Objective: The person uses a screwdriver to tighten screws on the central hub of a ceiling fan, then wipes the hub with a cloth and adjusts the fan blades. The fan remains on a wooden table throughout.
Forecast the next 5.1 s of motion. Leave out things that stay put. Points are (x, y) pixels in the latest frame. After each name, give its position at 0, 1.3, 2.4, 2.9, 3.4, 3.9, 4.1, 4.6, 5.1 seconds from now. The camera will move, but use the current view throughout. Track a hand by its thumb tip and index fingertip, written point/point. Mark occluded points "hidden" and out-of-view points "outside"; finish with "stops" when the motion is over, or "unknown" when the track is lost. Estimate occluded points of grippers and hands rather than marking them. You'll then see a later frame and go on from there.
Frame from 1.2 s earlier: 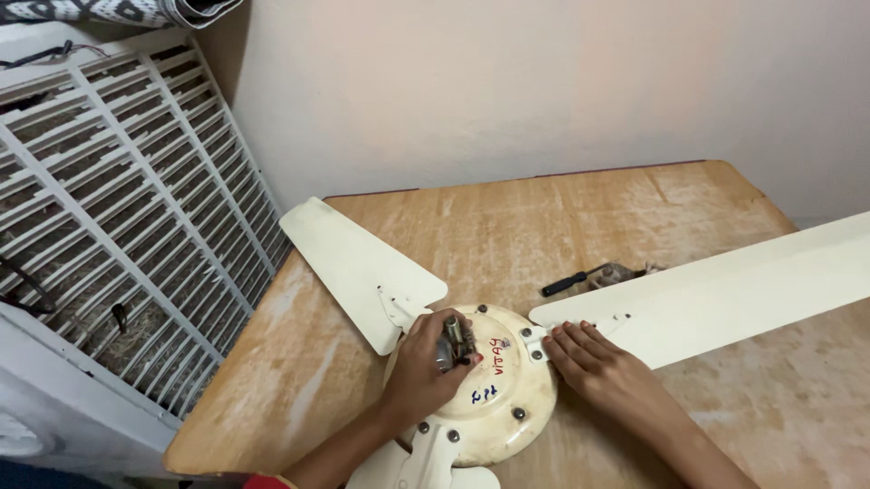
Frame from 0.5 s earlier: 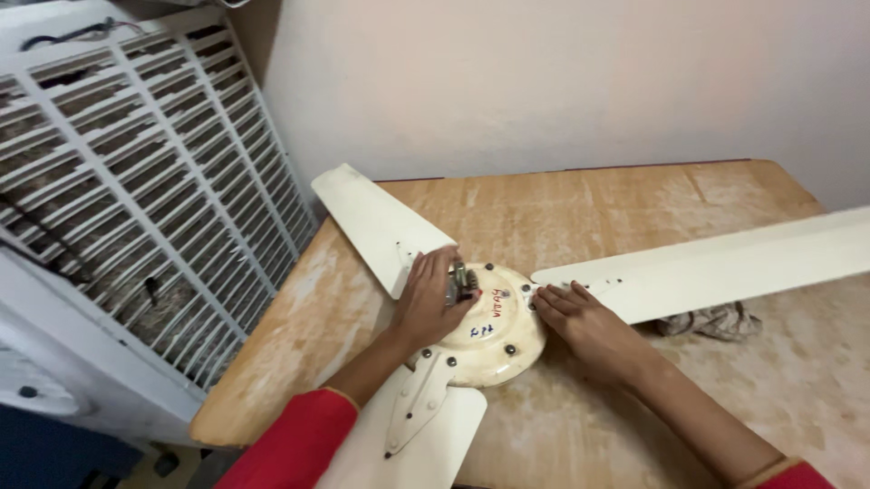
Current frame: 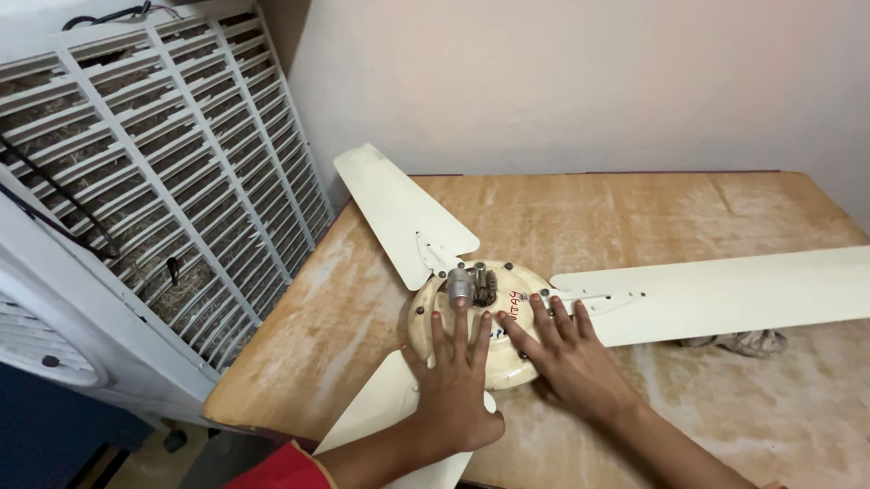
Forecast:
cream three-blade ceiling fan: (481, 322) (471, 277) (468, 264) (469, 274) (485, 268) (488, 265) (485, 267) (484, 272) (482, 277)
left hand: (491, 419)/(482, 313) (486, 351)/(478, 272) (474, 373)/(442, 294) (485, 335)/(418, 264) (507, 327)/(453, 255) (517, 321)/(465, 256) (516, 320)/(463, 257) (530, 304)/(518, 294) (457, 238)/(437, 241)
right hand: (537, 378)/(498, 308) (518, 321)/(491, 265) (479, 323)/(471, 272) (576, 268)/(564, 238) (600, 263)/(588, 235) (601, 263)/(591, 231) (592, 275)/(583, 236) (572, 291)/(565, 247) (537, 286)/(533, 259)

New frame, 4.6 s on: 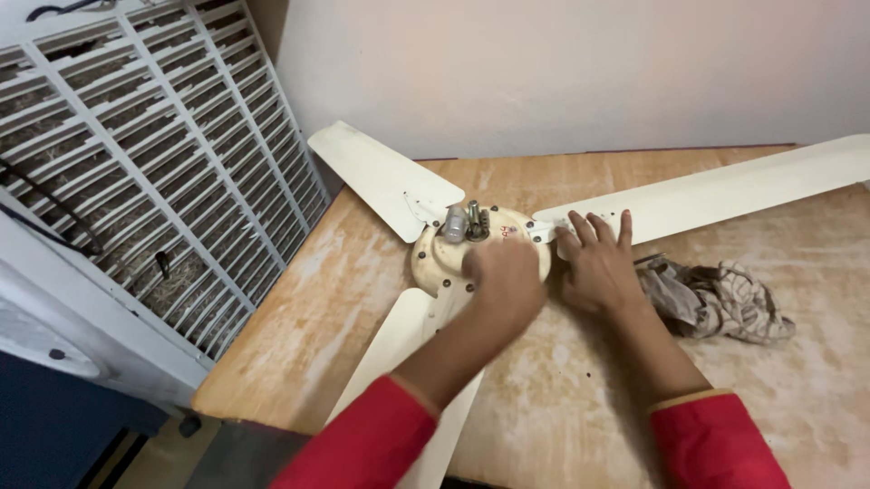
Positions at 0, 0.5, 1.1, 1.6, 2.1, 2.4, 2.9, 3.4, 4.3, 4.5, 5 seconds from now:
crumpled patterned cloth: (712, 300) (712, 300) (712, 300) (712, 300) (712, 300) (712, 300) (732, 283) (715, 242) (723, 199) (607, 200) (705, 206)
left hand: (527, 284)/(515, 274) (450, 219)/(431, 223) (458, 213)/(459, 223) (456, 196)/(464, 203) (451, 172)/(457, 187) (470, 126)/(472, 119) (592, 273)/(590, 240) (580, 288)/(579, 261) (574, 294)/(554, 250) (579, 300)/(556, 254) (570, 291)/(549, 252)
right hand: (573, 270)/(564, 224) (534, 265)/(530, 237) (504, 284)/(522, 240) (520, 289)/(529, 239) (521, 289)/(529, 240) (580, 261)/(577, 246) (668, 267)/(717, 246) (699, 254)/(741, 240) (720, 206)/(727, 206) (624, 215)/(613, 191) (702, 219)/(706, 212)

